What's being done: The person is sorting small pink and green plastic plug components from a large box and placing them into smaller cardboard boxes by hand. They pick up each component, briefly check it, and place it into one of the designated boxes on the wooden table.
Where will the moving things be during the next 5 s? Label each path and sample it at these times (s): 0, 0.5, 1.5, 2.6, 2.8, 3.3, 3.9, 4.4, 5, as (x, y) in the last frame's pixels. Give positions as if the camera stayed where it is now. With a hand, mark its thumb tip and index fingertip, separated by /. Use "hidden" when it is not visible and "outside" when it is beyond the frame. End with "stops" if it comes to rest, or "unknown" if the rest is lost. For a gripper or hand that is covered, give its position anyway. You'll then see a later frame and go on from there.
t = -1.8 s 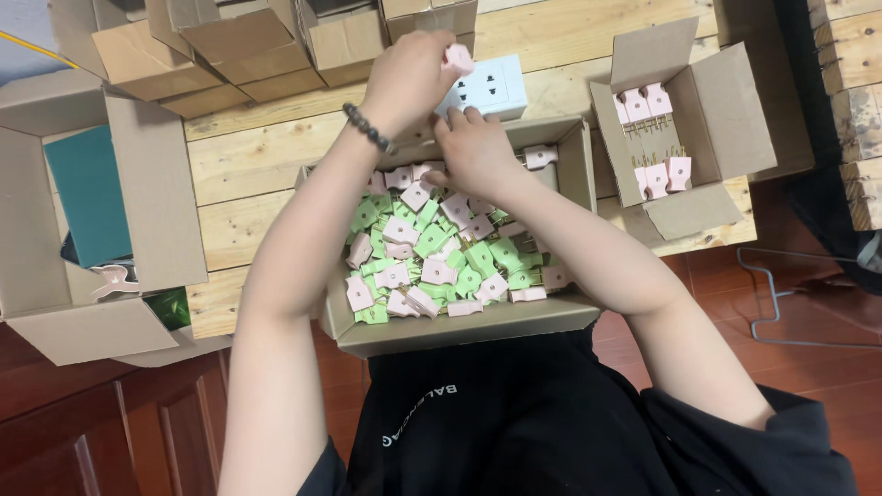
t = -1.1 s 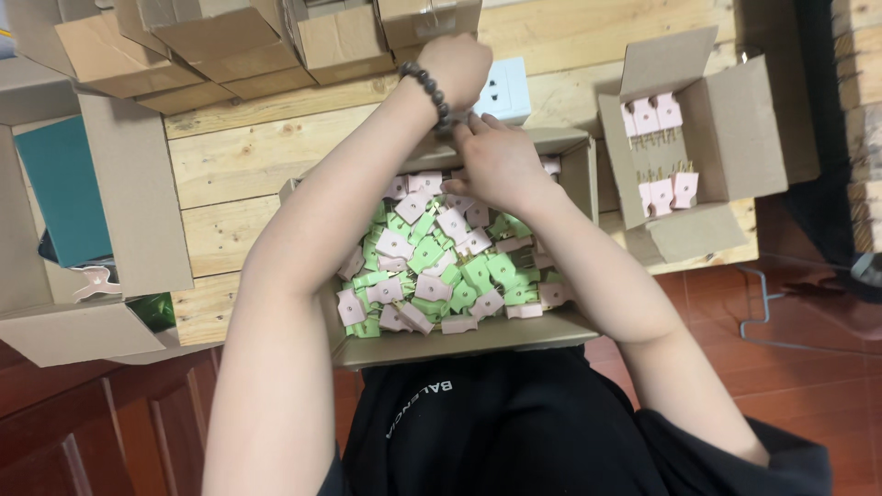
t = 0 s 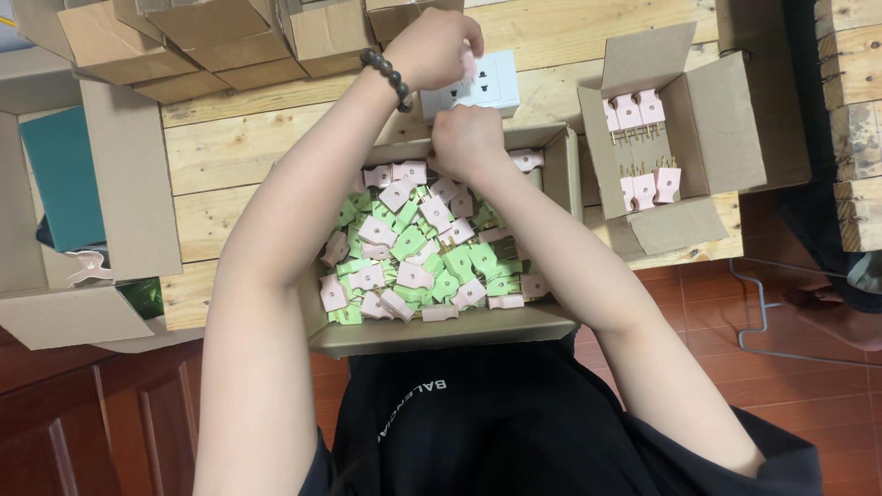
pink plastic plug: (469, 65) (476, 65) (491, 64) (655, 132) (664, 168) (665, 184) (666, 199) (634, 213) (634, 213)
pink plastic plug: (526, 161) (526, 161) (526, 161) (526, 161) (526, 161) (526, 161) (526, 161) (526, 161) (498, 145)
left hand: (457, 60)/(476, 54) (473, 69)/(480, 62) (495, 79)/(485, 52) (452, 153)/(457, 122) (444, 141)/(451, 111) (442, 139)/(447, 109) (437, 131)/(440, 107) (438, 138)/(447, 134) (441, 144)/(450, 143)
right hand: (432, 153)/(448, 139) (436, 149)/(446, 143) (423, 173)/(456, 146) (649, 138)/(659, 113) (661, 164)/(672, 144) (633, 195)/(632, 177) (678, 182)/(661, 164) (541, 173)/(530, 152) (522, 174)/(518, 172)

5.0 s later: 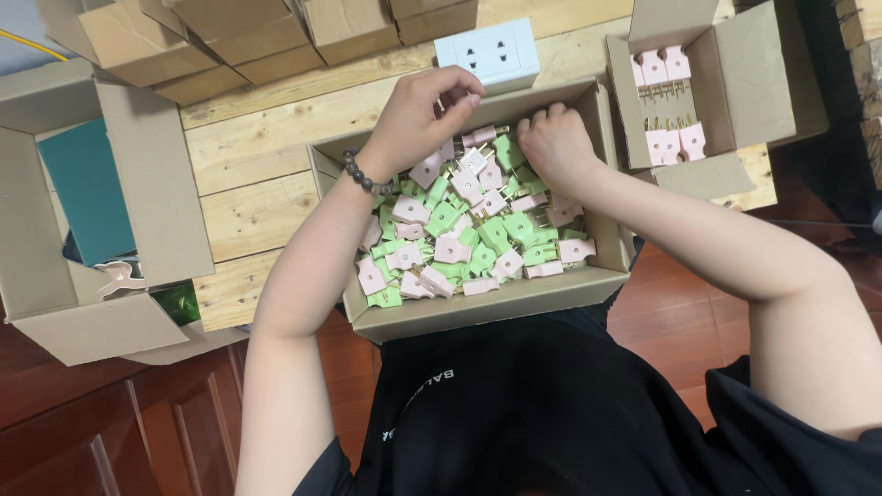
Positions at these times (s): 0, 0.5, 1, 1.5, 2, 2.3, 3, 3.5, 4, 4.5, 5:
pink plastic plug: (531, 106) (493, 72) (513, 86) (517, 59) (529, 66) (529, 62) (526, 71) (526, 64) (505, 43) (525, 50) (512, 55)
left hand: (474, 99)/(482, 99) (472, 40)/(486, 24) (509, 123)/(484, 34) (489, 78)/(480, 17) (490, 80)/(498, 17) (494, 78)/(514, 24) (479, 81)/(492, 43) (504, 86)/(502, 43) (483, 68)/(469, 0) (497, 79)/(494, 28) (465, 51)/outside
right hand: (543, 140)/(539, 138) (490, 120)/(483, 74) (522, 126)/(553, 45) (535, 94)/(559, 25) (509, 109)/(575, 40) (501, 96)/(573, 43) (553, 93)/(564, 42) (571, 21)/(518, 36) (533, 68)/(544, 5) (545, 76)/(570, 15) (495, 97)/(559, 44)

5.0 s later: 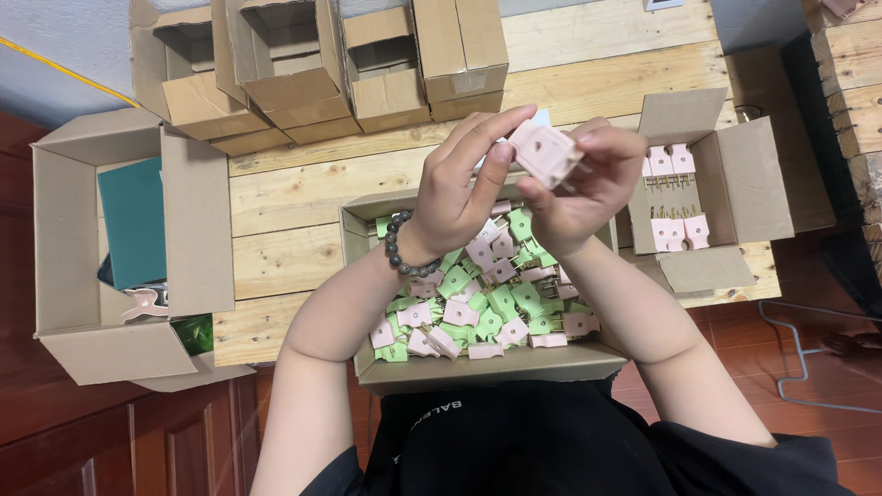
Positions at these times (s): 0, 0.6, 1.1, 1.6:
pink plastic plug: (543, 150) (543, 142) (531, 133) (539, 140)
left hand: (504, 146)/(529, 106) (520, 159)/(509, 144) (503, 138)/(514, 87) (527, 166)/(521, 109)
right hand: (526, 183)/(584, 143) (565, 147)/(573, 125) (522, 160)/(573, 140) (564, 152)/(591, 120)

